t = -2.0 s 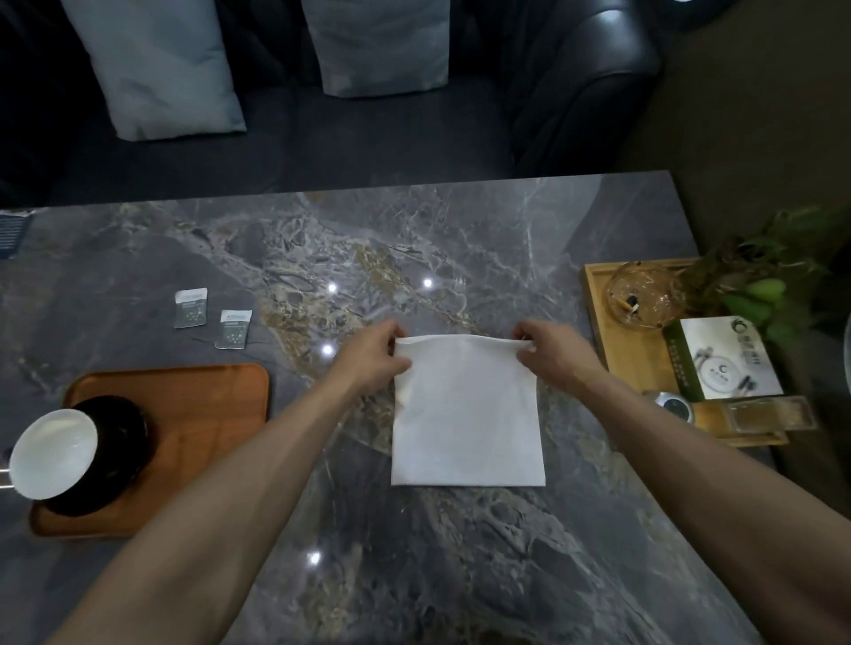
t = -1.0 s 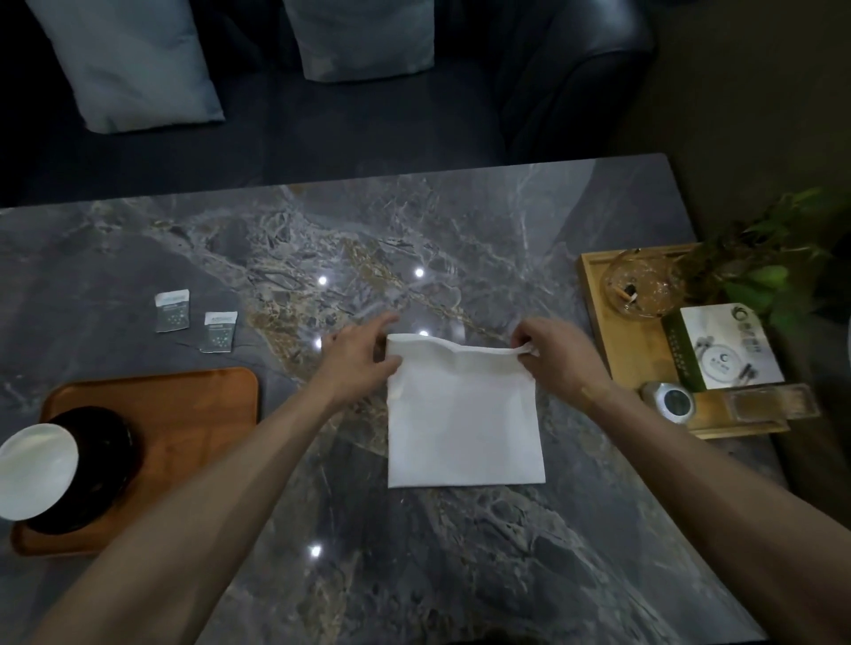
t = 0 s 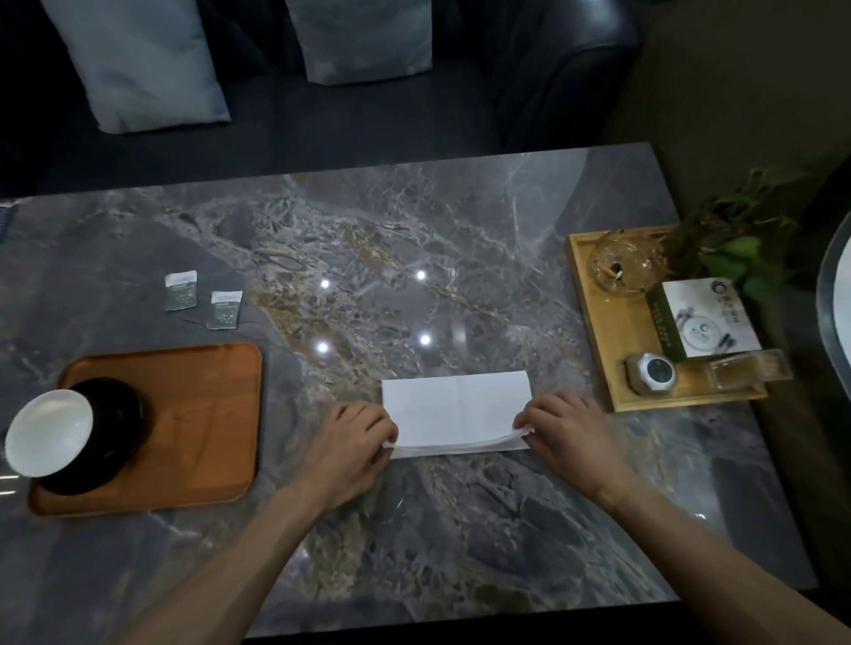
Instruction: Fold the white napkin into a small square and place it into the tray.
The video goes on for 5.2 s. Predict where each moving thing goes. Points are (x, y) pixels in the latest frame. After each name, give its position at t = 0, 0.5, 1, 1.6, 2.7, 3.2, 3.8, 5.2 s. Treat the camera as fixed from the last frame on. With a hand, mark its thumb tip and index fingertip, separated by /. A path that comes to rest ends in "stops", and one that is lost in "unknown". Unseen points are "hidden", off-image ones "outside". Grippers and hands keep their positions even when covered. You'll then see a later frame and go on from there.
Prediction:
white napkin: (456, 414) (456, 415) (458, 414) (455, 416) (459, 417) (452, 411) (500, 398) (485, 403)
left hand: (384, 451)/(387, 444) (394, 468)/(396, 445) (410, 440)/(403, 439) (455, 413)/(438, 372) (407, 426)/(379, 394) (402, 405)/(391, 384) (510, 398)/(493, 362) (467, 398)/(470, 381)
right hand: (530, 445)/(521, 431) (526, 454)/(521, 436) (506, 444)/(509, 424) (466, 418)/(470, 373) (518, 466)/(541, 415) (516, 468)/(534, 418) (515, 471)/(530, 419) (507, 427)/(505, 386)

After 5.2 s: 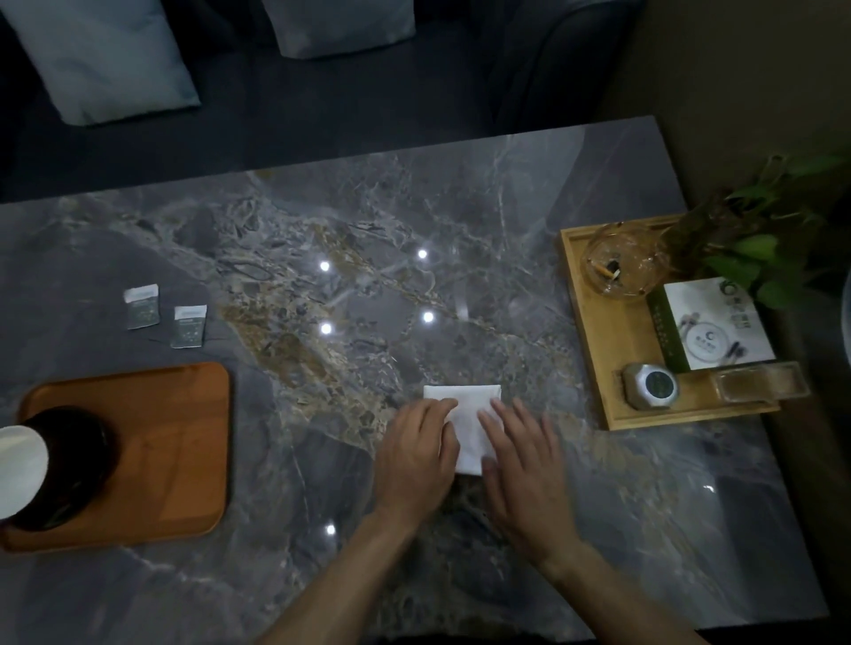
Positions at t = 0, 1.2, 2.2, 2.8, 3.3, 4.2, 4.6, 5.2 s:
white napkin: (465, 428) (456, 423) (473, 472) (384, 511) (246, 507) (166, 482) (185, 480) (193, 481)
left hand: (446, 423)/(449, 402) (455, 429)/(419, 379) (433, 465)/(420, 461) (316, 588)/(301, 514) (163, 554)/(148, 513) (103, 504)/(99, 468) (135, 507)/(133, 459) (149, 507)/(126, 454)
right hand: (489, 454)/(487, 409) (466, 428)/(470, 376) (482, 474)/(475, 433) (393, 543)/(405, 470) (242, 549)/(256, 468) (162, 512)/(180, 442) (187, 513)/(210, 436) (199, 500)/(224, 438)

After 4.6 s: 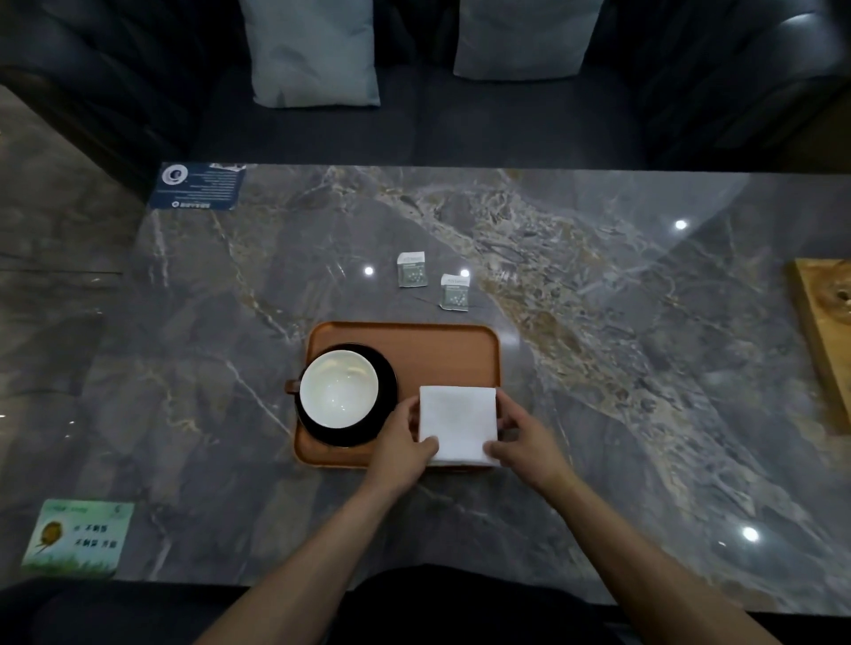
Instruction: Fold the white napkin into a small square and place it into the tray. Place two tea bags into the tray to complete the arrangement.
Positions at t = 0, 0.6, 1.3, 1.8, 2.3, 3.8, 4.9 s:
tea bag with white top: (412, 270) (412, 270) (412, 270) (412, 270) (412, 270) (413, 272) (405, 288)
tea bag with white top: (455, 293) (455, 293) (455, 293) (455, 293) (455, 293) (454, 296) (474, 293)
left hand: (436, 437)/(421, 397) (442, 440)/(419, 391) (432, 465)/(428, 444) (431, 465)/(430, 447) (429, 465)/(428, 440) (416, 271)/(408, 254) (404, 280)/(399, 274)
right hand: (486, 450)/(493, 388) (483, 442)/(499, 392) (493, 468)/(495, 442) (494, 464)/(494, 455) (493, 471)/(497, 449) (451, 305)/(458, 273) (480, 291)/(480, 283)

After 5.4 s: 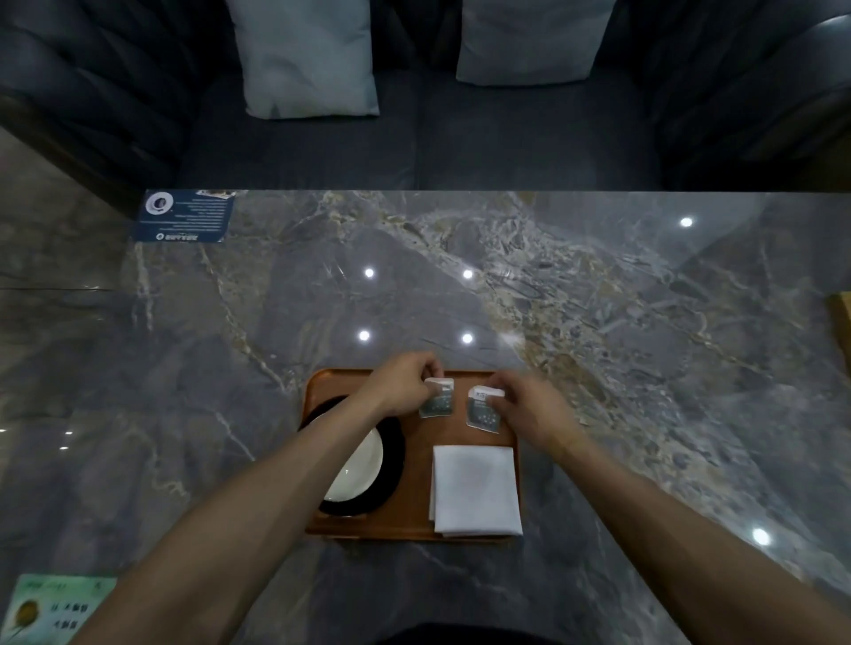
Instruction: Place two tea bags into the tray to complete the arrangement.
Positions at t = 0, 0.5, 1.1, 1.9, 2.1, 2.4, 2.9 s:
tea bag with white top: (437, 398) (450, 402) (453, 403) (455, 402) stops
left hand: (439, 384)/(441, 381) (451, 383)/(443, 372) (454, 412)/(447, 380) stops
right hand: (491, 398)/(487, 389) (488, 393)/(490, 377) (481, 428)/(487, 391) (486, 424)/(491, 392) stops

